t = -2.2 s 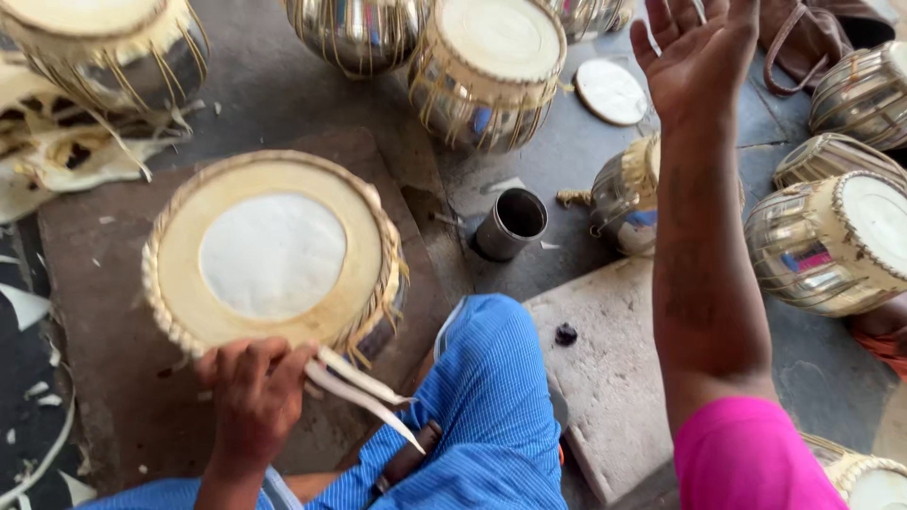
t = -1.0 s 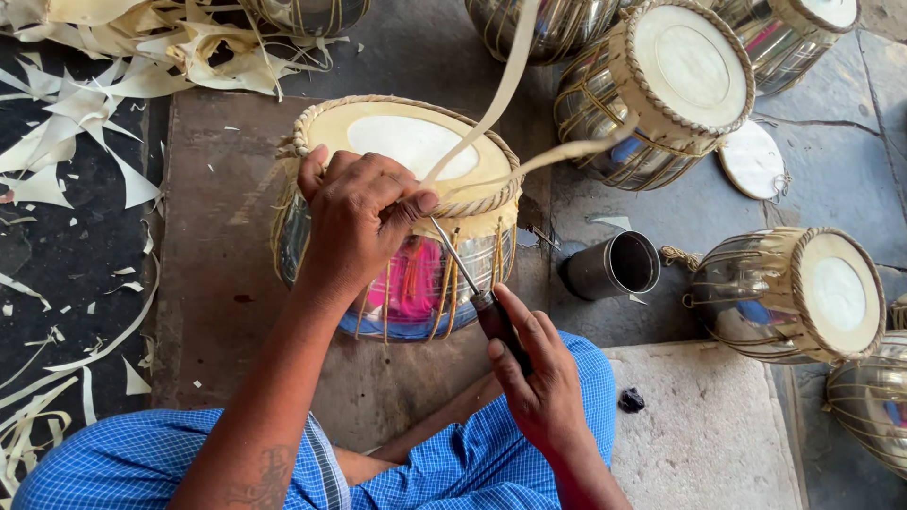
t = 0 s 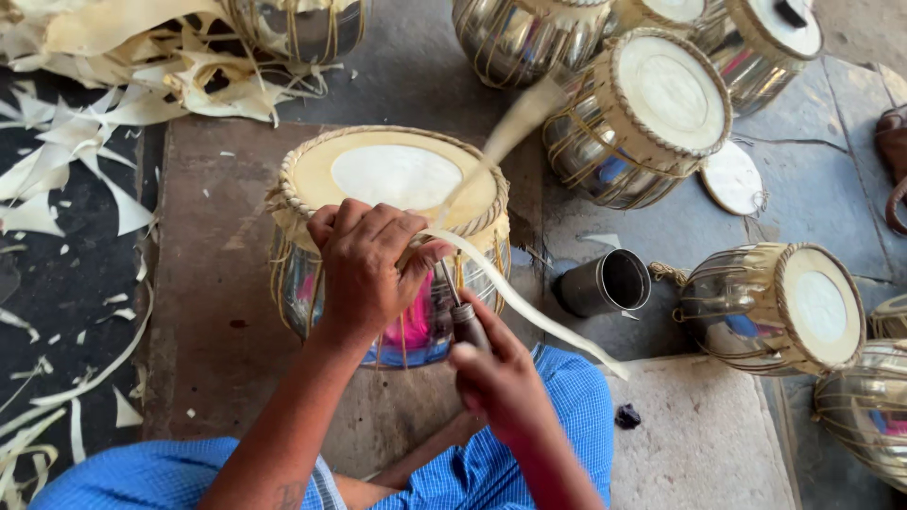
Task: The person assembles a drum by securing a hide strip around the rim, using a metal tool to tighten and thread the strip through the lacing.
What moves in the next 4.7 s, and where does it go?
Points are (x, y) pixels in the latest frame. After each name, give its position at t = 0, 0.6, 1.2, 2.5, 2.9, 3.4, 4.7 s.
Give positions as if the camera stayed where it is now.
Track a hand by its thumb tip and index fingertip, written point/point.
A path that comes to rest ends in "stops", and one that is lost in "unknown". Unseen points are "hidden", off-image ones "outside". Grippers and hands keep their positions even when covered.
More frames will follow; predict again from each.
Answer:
large metal tabla drum with braided hide rim: (393, 238) (413, 284) (435, 326) (426, 330) (426, 330) (426, 328) (407, 270)
wooden-handled metal awl: (465, 319) (472, 449) (472, 449) (472, 449) (472, 449) (472, 449) (477, 380)
pale hide strip: (513, 300) (507, 411) hidden (444, 442) (458, 450) (429, 416) (428, 253)
pale hide strip: (517, 125) (517, 125) (523, 416) (561, 466) (569, 462) stops
left hand: (453, 246)/(423, 226) (465, 352)/(454, 316) (472, 406)/(469, 383) (475, 494)/(474, 465) (483, 495)/(484, 472) (461, 445)/(459, 426) (457, 288)/(444, 286)
right hand: (457, 356)/(463, 300) (543, 366)/(503, 388) (612, 430)/(577, 431) outside/(474, 489) (493, 488)/(508, 424) (499, 448)/(500, 424) (463, 412)/(462, 355)

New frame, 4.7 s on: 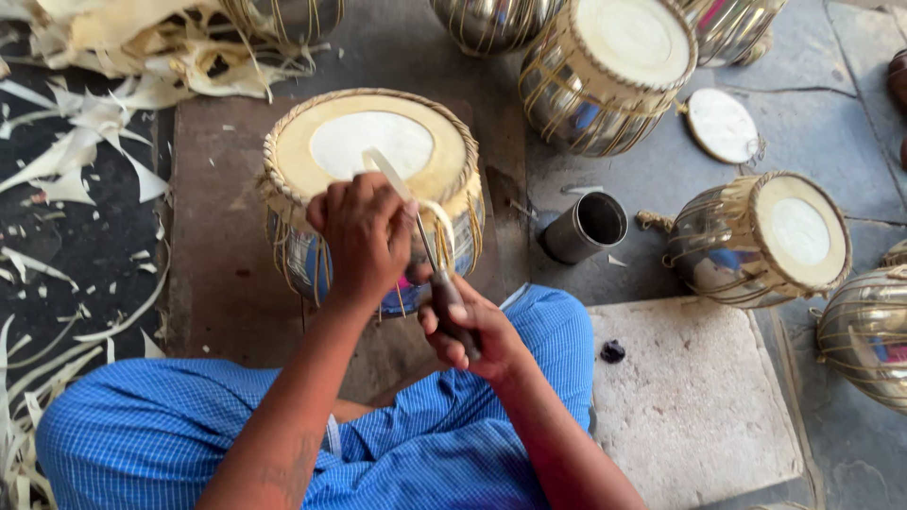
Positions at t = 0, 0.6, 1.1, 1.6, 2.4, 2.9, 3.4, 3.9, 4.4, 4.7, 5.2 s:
large metal tabla drum with braided hide rim: (373, 195) (374, 204) (382, 215) (371, 199) (378, 188) (373, 180) (369, 176) (368, 171) stops
wooden-handled metal awl: (445, 295) (444, 355) (443, 407) (443, 407) (437, 394) (474, 282) (460, 241) (445, 231) (444, 215) (431, 202) (411, 215)
pale hide strip: (385, 173) (403, 244) (432, 303) (490, 290) (448, 276) (459, 70) (415, 95) (458, 98) (460, 231) (471, 207) (472, 214)
pale hide strip: (442, 227) (475, 283) (463, 306) (440, 364) (432, 296) (434, 236) stops
left hand: (415, 204)/(404, 204) (409, 270)/(418, 257) (406, 312)/(422, 300) (410, 273)/(403, 251) (402, 242)/(409, 219) (409, 173)/(397, 176) (405, 171)/(396, 177) (407, 167)/(396, 171) (436, 201)/(399, 175) (425, 189)/(391, 173) (415, 189)/(394, 182)
right hand: (434, 324)/(434, 279) (428, 430)/(422, 401) (440, 344)/(452, 341) (421, 296)/(438, 291) (444, 395)/(441, 379) (486, 329)/(487, 289) (478, 313)/(488, 262) (470, 306)/(476, 259) (473, 300)/(480, 253) (457, 294)/(469, 249) (431, 305)/(442, 254)

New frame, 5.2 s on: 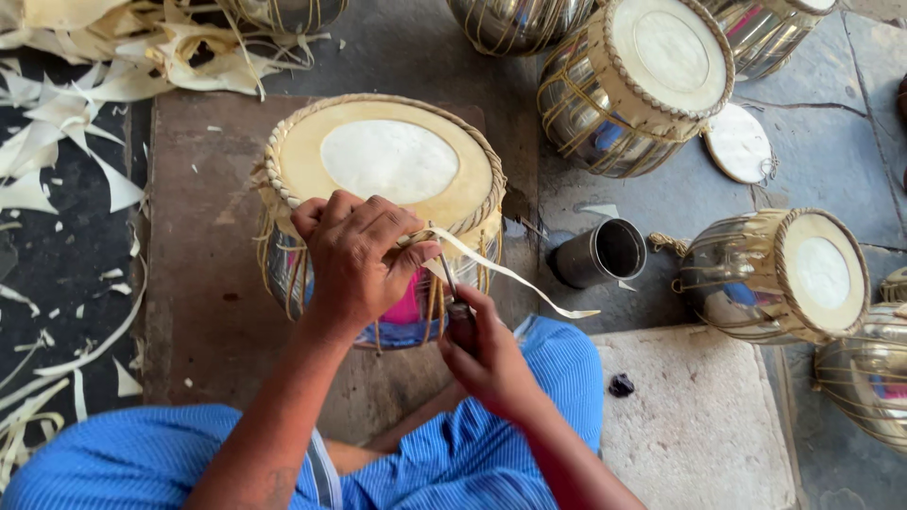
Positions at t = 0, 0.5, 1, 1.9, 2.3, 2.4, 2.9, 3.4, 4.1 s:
large metal tabla drum with braided hide rim: (383, 215) (377, 261) (392, 275) stops
wooden-handled metal awl: (459, 312) (493, 501) stops
pale hide strip: (507, 273) (450, 411) (460, 423) (432, 401) (400, 365) (399, 366) (405, 374) stops
pale hide strip: (437, 269) (465, 381) (495, 431) (470, 408) (461, 401) (461, 401) hidden hidden (479, 419)
left hand: (444, 243)/(418, 229) (420, 360)/(411, 354) (425, 377)/(417, 369) (445, 429)/(445, 408) (413, 381)/(411, 368) (412, 380)/(406, 376) (421, 393)/(409, 398) (425, 386)/(414, 384) (428, 392)/(424, 388)
right hand: (447, 353)/(458, 292) (484, 378)/(467, 379) (516, 490)/(498, 477) (467, 436)/(491, 364) (476, 423)/(484, 369) (470, 423)/(478, 370) (462, 417)/(466, 370) (438, 388)/(436, 371) (449, 398)/(465, 394)

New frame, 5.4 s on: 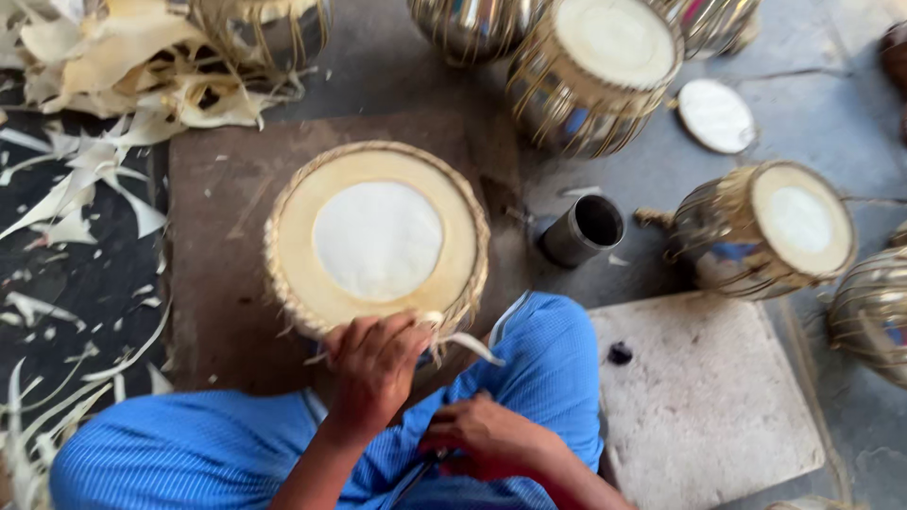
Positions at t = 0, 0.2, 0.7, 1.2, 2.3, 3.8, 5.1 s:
wooden-handled metal awl: (442, 450) (474, 411) (446, 442) (446, 442) (479, 445) (464, 223) (374, 251)
pale hide strip: (428, 319) (426, 322) (433, 350) (427, 414) (456, 376) (426, 390) (426, 390)
left hand: (423, 343)/(427, 327) (427, 349)/(419, 303) (421, 350)/(434, 330) (424, 357)/(419, 327) (395, 322)/(383, 300) (384, 321)/(380, 300) (358, 318)/(353, 310)
right hand: (441, 480)/(422, 457) (429, 487)/(415, 473) (433, 362)/(448, 365) (430, 370)/(445, 365) (505, 463)/(489, 432) (537, 196)/(541, 172) (403, 189)/(378, 190)

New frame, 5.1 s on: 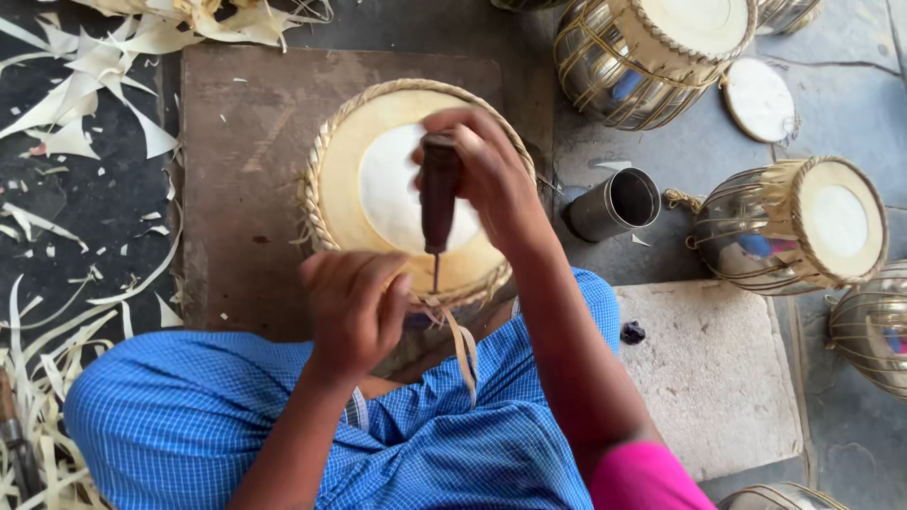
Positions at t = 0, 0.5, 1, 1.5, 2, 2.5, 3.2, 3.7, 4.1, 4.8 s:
pale hide strip: (461, 354) (446, 362) (426, 378) (402, 318) (403, 308) (429, 336) (430, 349) (416, 345) stops
pale hide strip: (472, 351) (472, 351) (472, 351) (472, 351) (440, 363) hidden hidden (490, 342) stops
left hand: (404, 274)/(399, 265) (429, 326)/(418, 326) (413, 332)/(402, 329) (402, 340)/(401, 343) (392, 320)/(401, 325) (433, 356)/(435, 344) (446, 354)/(453, 343) (418, 322)/(423, 317) (410, 325)/(415, 319) (430, 317)/(418, 319)
right hand: (469, 139)/(437, 136) (452, 234)/(454, 224) (438, 239)/(443, 221) (430, 359)/(432, 358) (442, 359)/(435, 356) (450, 357)/(445, 344) (461, 341)/(465, 317) (404, 165)/(443, 90) (388, 146)/(388, 136) (418, 162)/(412, 139)

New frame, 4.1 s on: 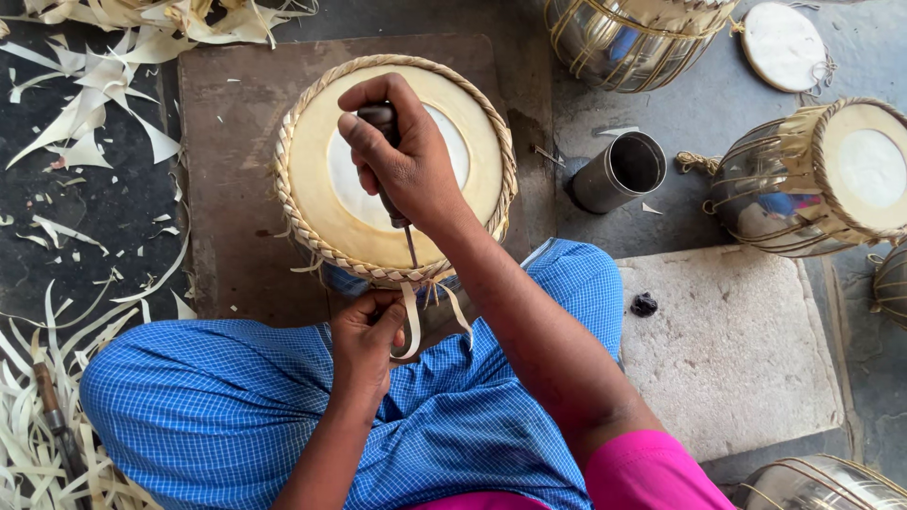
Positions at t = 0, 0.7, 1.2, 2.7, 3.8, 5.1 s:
large metal tabla drum with braided hide rim: (394, 176) (394, 176) (393, 168) (392, 157) (395, 163) (391, 143)
wooden-handled metal awl: (390, 177) (403, 178) (390, 176) (454, 391) (454, 391) (745, 120)
pale hide strip: (412, 323) (411, 318) (418, 316) (486, 298) (443, 188) (442, 201)
left hand: (405, 304)/(409, 298) (420, 295)/(410, 298) (422, 285)/(413, 274) (446, 285)/(421, 286) (416, 278)/(396, 247) (416, 256)/(400, 264)
right hand: (347, 122)/(349, 112) (376, 134)/(370, 112) (405, 127)/(424, 78) (432, 248)/(438, 241) (478, 334)/(485, 302) (755, 127)/(772, 115)

